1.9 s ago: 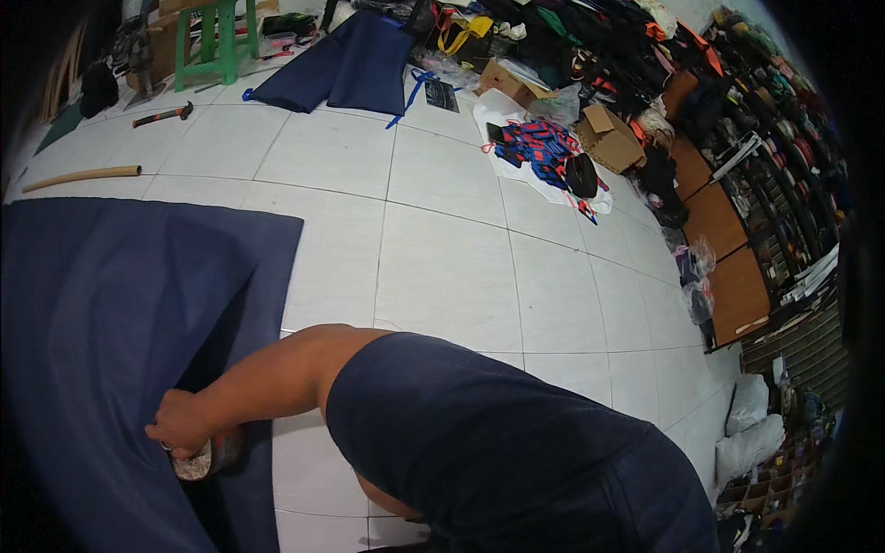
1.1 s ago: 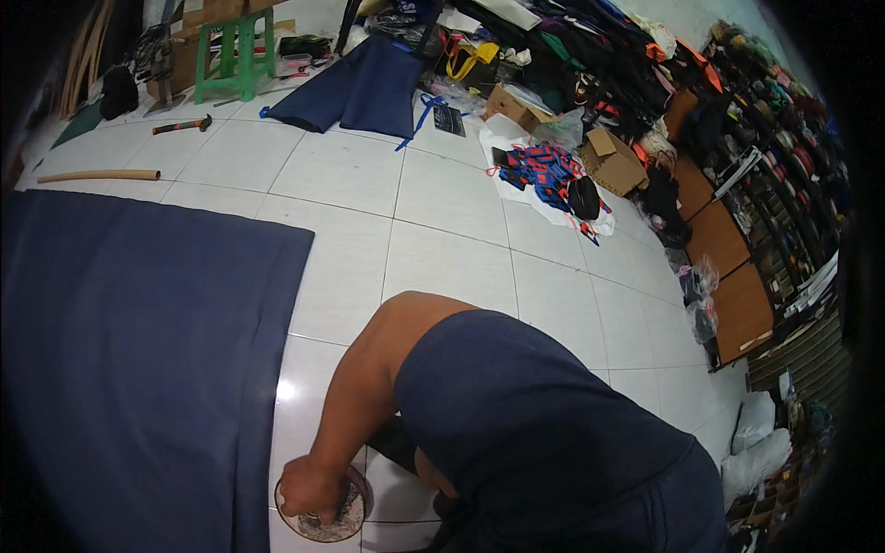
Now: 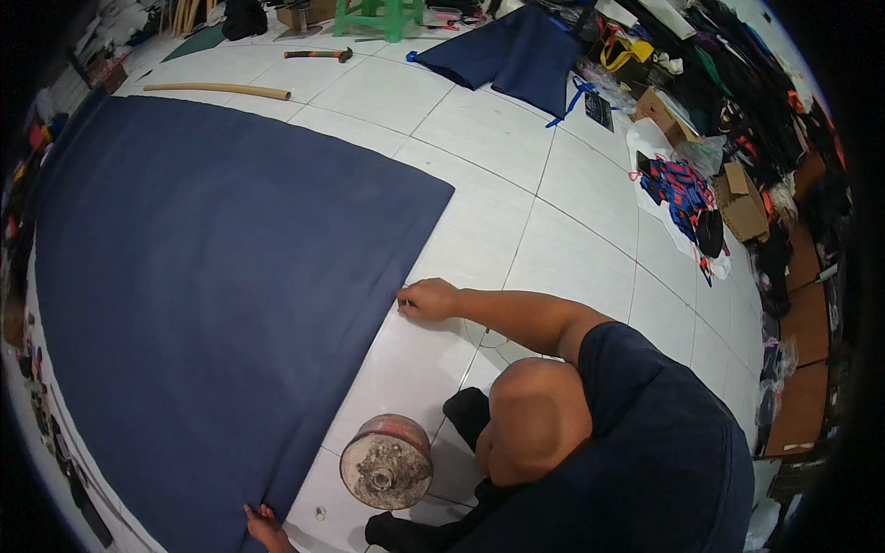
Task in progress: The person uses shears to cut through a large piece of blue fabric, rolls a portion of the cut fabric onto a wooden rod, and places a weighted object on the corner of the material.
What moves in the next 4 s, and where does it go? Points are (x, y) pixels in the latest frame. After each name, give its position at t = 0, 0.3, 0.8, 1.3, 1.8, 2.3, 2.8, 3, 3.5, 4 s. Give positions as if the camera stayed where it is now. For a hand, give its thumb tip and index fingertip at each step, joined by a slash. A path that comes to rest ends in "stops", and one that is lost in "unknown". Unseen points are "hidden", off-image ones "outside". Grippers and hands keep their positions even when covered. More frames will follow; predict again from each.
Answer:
rusty red cylindrical weight: (387, 463) (387, 463) (387, 463) (387, 463) (387, 463) (387, 463) (387, 463) (387, 463) (382, 471) (324, 452)
large blue fabric sheet: (207, 283) (210, 276) (225, 262) (229, 260) (230, 266) (237, 328) (242, 365) (236, 365) (200, 404) (207, 355)
left hand: (241, 505)/(249, 503) (252, 504)/(259, 506) (261, 506)/(275, 514) (264, 506)/(279, 516) (268, 507)/(277, 512) (259, 531)/(271, 531) (267, 528)/(276, 529) (269, 525)/(278, 527) (271, 518)/(280, 519) (270, 517)/(278, 517)
right hand: (402, 310)/(404, 305) (415, 270)/(419, 267) (404, 261)/(404, 239) (406, 255)/(408, 236) (417, 227)/(420, 217) (430, 191)/(438, 176) (400, 243)/(395, 227) (377, 347)/(364, 337) (415, 471)/(390, 457) (346, 446)/(346, 419)

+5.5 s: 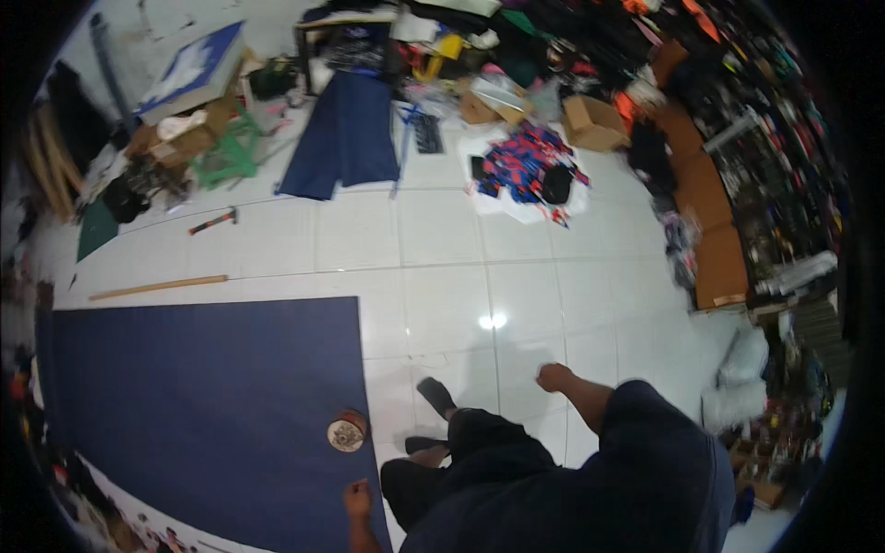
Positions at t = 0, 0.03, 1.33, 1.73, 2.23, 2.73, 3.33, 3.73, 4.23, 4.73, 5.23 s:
large blue fabric sheet: (214, 401) (214, 401) (214, 401) (214, 401) (214, 401) (214, 401) (214, 401) (214, 401) (85, 352) stops
left hand: (363, 479)/(366, 482) (356, 476)/(359, 480) (168, 344)/(177, 354) (155, 313)/(159, 320) (75, 268)/(81, 274) (88, 271)/(92, 272) (53, 263)/(56, 267) (48, 240)/(51, 243) (69, 290)/(70, 294) stops
right hand: (537, 379)/(544, 378) (537, 376)/(545, 376) (198, 160)/(205, 159) (139, 163)/(147, 161) (139, 166)/(146, 164) (65, 188)/(67, 186) (46, 246)/(48, 248) (36, 232)/(39, 230) (69, 300)/(69, 296) (67, 308)/(70, 308) (71, 321)/(73, 319)

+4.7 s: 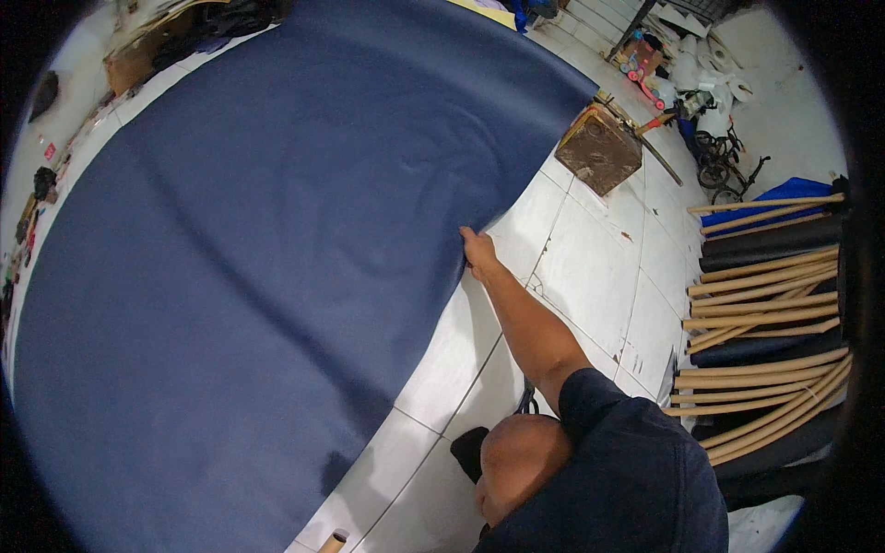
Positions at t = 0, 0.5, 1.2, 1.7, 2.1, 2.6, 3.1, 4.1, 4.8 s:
large blue fabric sheet: (263, 263) (223, 289) (224, 332) (210, 325) (226, 305) (218, 337) (194, 391) (178, 404) (242, 361)
right hand: (457, 227)/(458, 234) (383, 247)/(401, 245) (426, 243)/(437, 251) (444, 211)/(436, 221) (365, 227)/(375, 231) (336, 240)/(353, 258) (453, 266)/(450, 272) (448, 280)/(464, 290) (398, 371)/(388, 344)

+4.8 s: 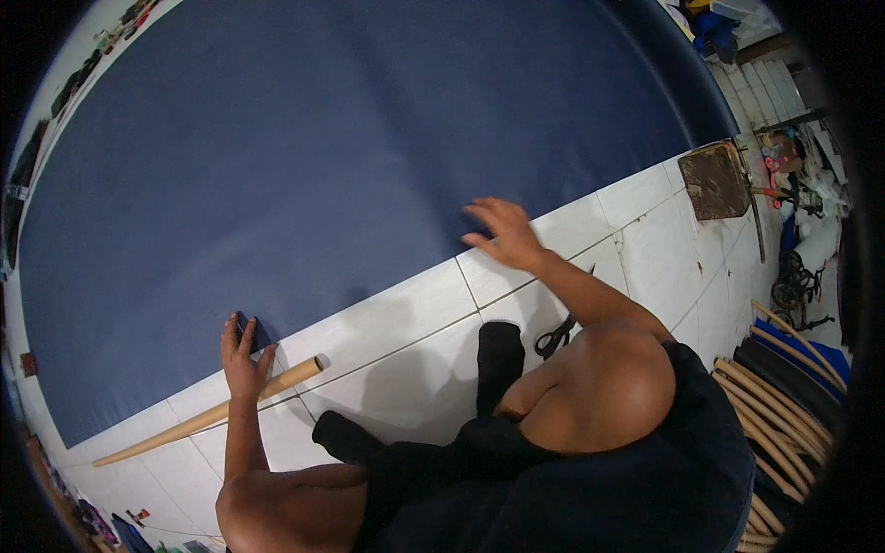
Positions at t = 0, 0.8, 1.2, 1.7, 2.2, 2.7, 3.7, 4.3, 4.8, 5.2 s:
long tan rod: (207, 418) (207, 418) (207, 418) (207, 418) (207, 418) (207, 418) (173, 322) (246, 82) (285, 46) (122, 304)
left hand: (271, 352)/(250, 322) (276, 348)/(264, 324) (255, 331)/(234, 309) unknown
right hand: (476, 233)/(480, 205) (479, 209)/(483, 181) (436, 272)/(421, 254) (434, 270)/(419, 252) (434, 270)/(419, 252) (440, 270)/(425, 253) (281, 306)/(265, 282) (416, 173)/(423, 156) (424, 169)/(428, 153) (237, 296)/(228, 267)

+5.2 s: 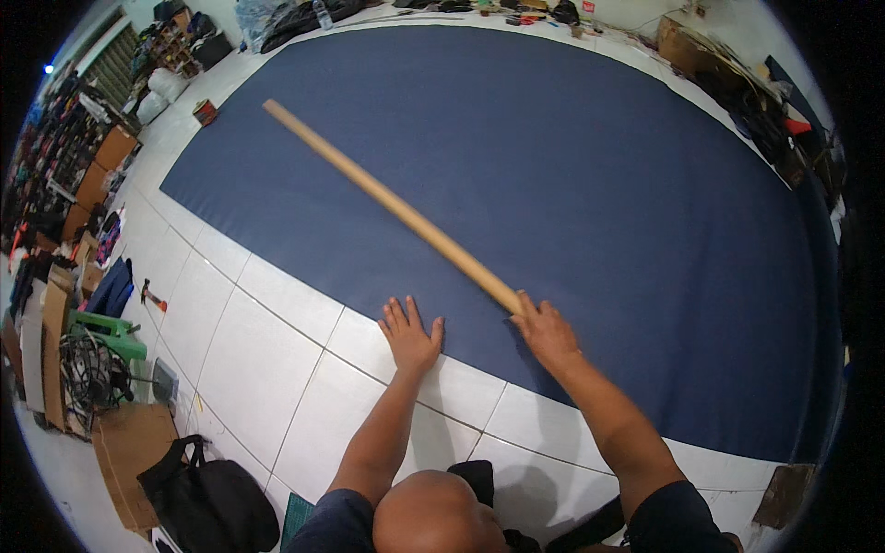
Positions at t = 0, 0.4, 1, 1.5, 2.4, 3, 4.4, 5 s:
large blue fabric sheet: (526, 207) (526, 207) (526, 207) (526, 207) (526, 207) (648, 312) (635, 291) (627, 287)
long tan rod: (398, 207) (319, 323) (366, 347) stops
black shears: (636, 534) (636, 534) (636, 534) (667, 515) (640, 481) (651, 470) (668, 429) (688, 386)
left hand: (437, 320)/(406, 299) (378, 336)/(355, 337) (448, 311)/(439, 287) (615, 427)/(634, 401) (632, 433)/(642, 422) (637, 431)/(642, 425) (629, 435)/(640, 423) (618, 442)/(633, 422)
right hand: (518, 323)/(527, 297) (467, 391)/(468, 365) (698, 471)/(707, 465) (614, 531)/(615, 542) (609, 509)/(598, 513) (619, 487)/(608, 497) (634, 447)/(623, 458) (657, 394)/(643, 415)

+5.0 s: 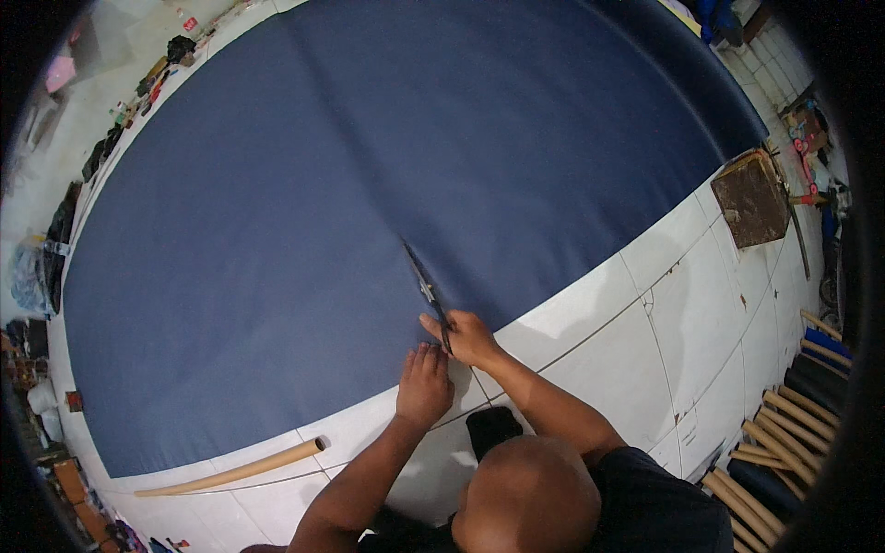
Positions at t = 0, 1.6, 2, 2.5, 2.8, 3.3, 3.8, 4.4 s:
black shears: (430, 293) (342, 130) (345, 127) (340, 130) (324, 91) (304, 61) (307, 66) (295, 40)
left hand: (444, 379)/(441, 349) (372, 236)/(358, 219) (348, 185)/(328, 170) (352, 203)/(333, 188) (355, 207)/(335, 191) (357, 209)/(339, 196) (288, 85)/(271, 82) (292, 89)/(275, 86)
right hand: (422, 318)/(442, 337) (333, 146)/(352, 170) (344, 153)/(358, 176) (334, 153)/(353, 168) (320, 114)/(339, 127) (301, 83)/(319, 96) (305, 85)/(320, 98) (292, 56)/(305, 67)

